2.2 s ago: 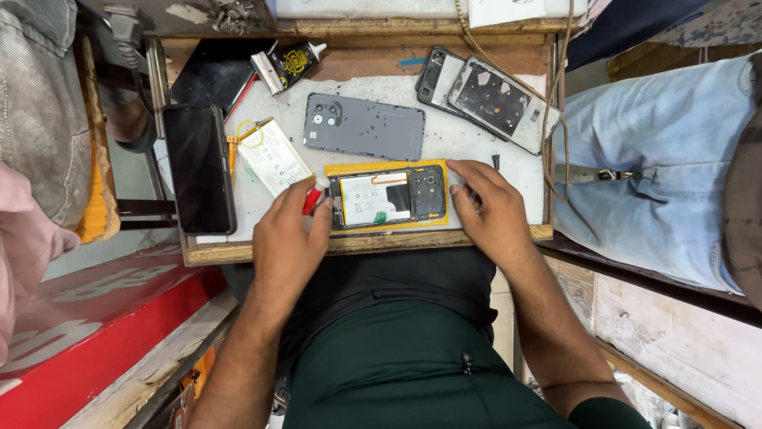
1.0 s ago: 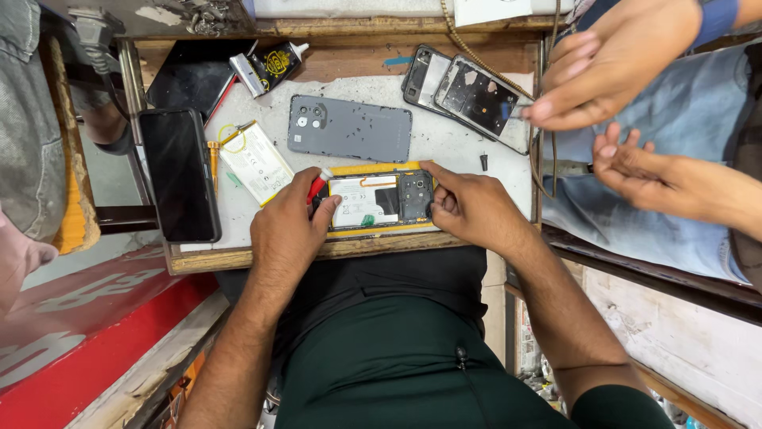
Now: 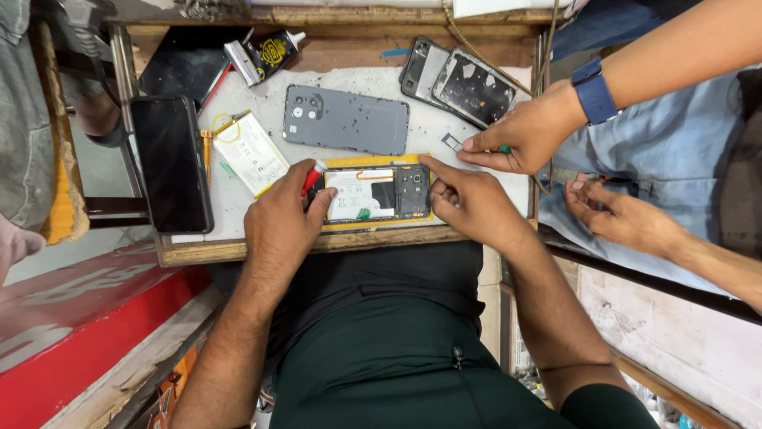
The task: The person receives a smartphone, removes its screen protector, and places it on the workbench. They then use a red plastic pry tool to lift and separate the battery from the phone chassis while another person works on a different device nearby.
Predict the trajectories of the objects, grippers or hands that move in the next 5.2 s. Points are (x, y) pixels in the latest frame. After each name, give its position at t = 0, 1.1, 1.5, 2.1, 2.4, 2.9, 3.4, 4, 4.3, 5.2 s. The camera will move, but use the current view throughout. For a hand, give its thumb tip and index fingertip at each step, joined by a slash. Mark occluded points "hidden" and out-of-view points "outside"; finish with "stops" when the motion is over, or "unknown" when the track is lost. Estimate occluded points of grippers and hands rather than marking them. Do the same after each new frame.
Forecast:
right hand: (437, 204)/(422, 157) (435, 207)/(423, 157) (432, 210)/(420, 157) (431, 201)/(419, 156) (434, 203)/(420, 156) (432, 204)/(421, 158) (429, 197)/(423, 159) (434, 209)/(423, 160) (432, 201)/(425, 160) (433, 220)/(441, 213)

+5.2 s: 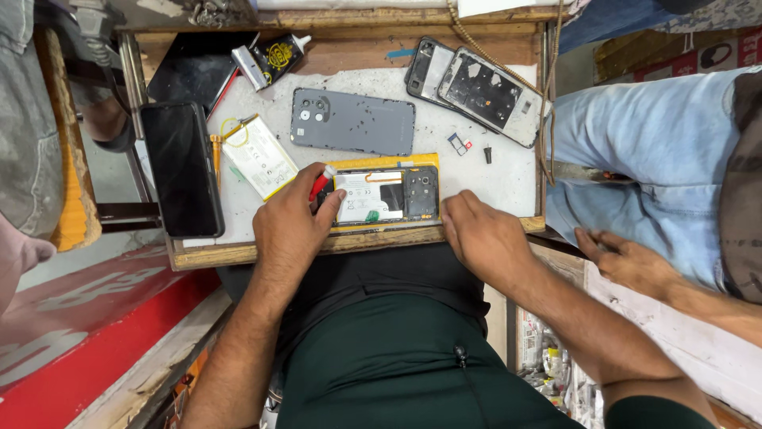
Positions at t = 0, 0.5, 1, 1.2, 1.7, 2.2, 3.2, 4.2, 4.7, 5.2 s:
red-handled tool with white cap: (320, 184) (320, 184) (318, 187) (300, 185) (307, 174) (333, 157) (331, 163) (327, 168) (329, 175) (347, 175)
left hand: (343, 193)/(318, 167) (343, 193)/(316, 167) (340, 194)/(314, 173) (316, 192)/(298, 172) (322, 178)/(313, 162) (346, 172)/(323, 162) (336, 171)/(328, 165) (334, 176)/(327, 169) (322, 181)/(326, 173) (330, 181)/(326, 172)
right hand: (444, 218)/(451, 211) (478, 215)/(483, 211) (431, 235)/(440, 203) (433, 227)/(439, 199) (367, 243)/(353, 211) (374, 229)/(351, 209) (378, 230)/(351, 211) (383, 232)/(353, 214) stops

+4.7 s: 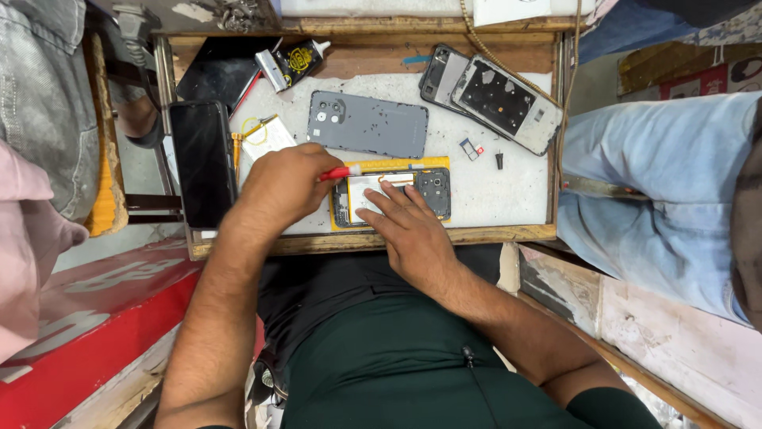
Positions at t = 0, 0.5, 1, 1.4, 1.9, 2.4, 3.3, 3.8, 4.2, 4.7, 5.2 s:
red-handled tool with white cap: (338, 173) (355, 174) (328, 184) (331, 173) (354, 162) (358, 224) (361, 221) stops
left hand: (331, 179)/(335, 171) (339, 179)/(335, 170) (333, 188)/(328, 174) (334, 182)/(335, 165) (360, 172)/(340, 165) (352, 223)/(356, 189) (360, 230)/(358, 196) (361, 229)/(357, 196) (363, 228)/(356, 196) stops
right hand: (390, 229)/(361, 209) (391, 229)/(363, 209) (391, 230)/(363, 211) (389, 230)/(362, 210) (390, 227)/(362, 209) (390, 212)/(377, 197) (349, 171)/(352, 165) (353, 174)/(350, 166) stops

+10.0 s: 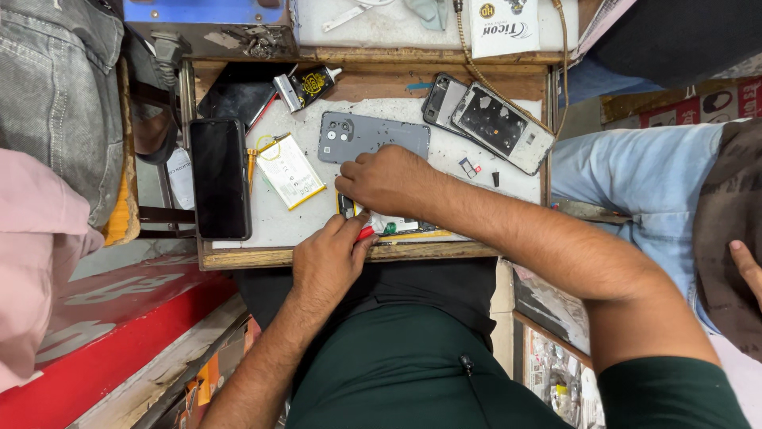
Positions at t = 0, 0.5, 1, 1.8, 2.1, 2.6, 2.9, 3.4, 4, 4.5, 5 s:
red-handled tool with white cap: (366, 234) (367, 233) (328, 201) (366, 196) (381, 231) (390, 227) stops
opened smartphone with exposed battery: (393, 219) (392, 211) (396, 206) (401, 206) (394, 203) (393, 210) stops
left hand: (374, 241)/(364, 214) (375, 244)/(367, 213) (339, 203)/(338, 184) (357, 188)/(357, 184) (376, 231)/(375, 218) (382, 230)/(377, 216) (386, 229)/(378, 216) stops
right hand: (360, 198)/(354, 185) (393, 186)/(394, 178) (408, 270)/(394, 254) (395, 263)/(383, 241) (407, 225)/(401, 209) (406, 190)/(403, 185) (401, 193)/(396, 182) (406, 190)/(398, 181) (405, 195)/(398, 180) (408, 183)/(414, 173) (407, 189)/(401, 181)

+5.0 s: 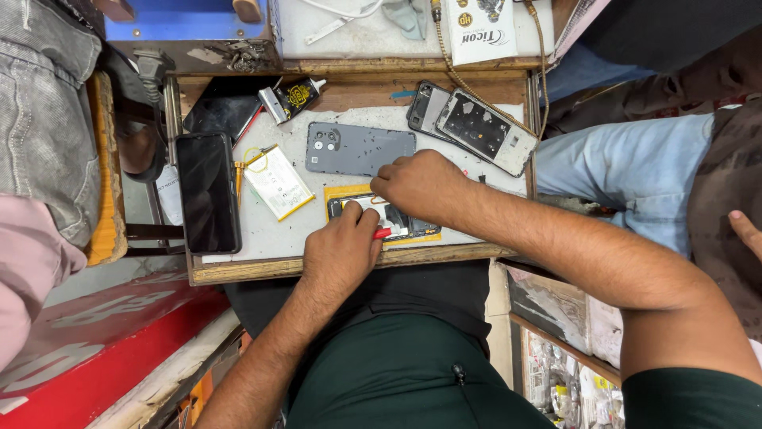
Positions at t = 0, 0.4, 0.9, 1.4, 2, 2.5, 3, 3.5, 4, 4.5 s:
red-handled tool with white cap: (382, 234) (382, 233) (382, 234) (223, 188) (259, 228) (388, 249) (383, 252) (382, 254) (379, 249) (376, 245)
left hand: (379, 241)/(368, 223) (377, 242)/(369, 221) (376, 242)/(368, 222) (256, 192)/(217, 172) (278, 223)/(258, 194) (381, 250)/(377, 226) (374, 257)/(374, 227) (375, 256)/(374, 227) (374, 251)/(373, 226) (368, 248)/(370, 219)
right hand: (396, 195)/(390, 187) (384, 202)/(381, 191) (386, 200)/(388, 189) (449, 217)/(452, 218) (419, 219)/(414, 208) (398, 194)/(388, 183) (394, 197)/(390, 186) (392, 193)/(391, 183) (388, 198)/(384, 185) (384, 193)/(387, 177)

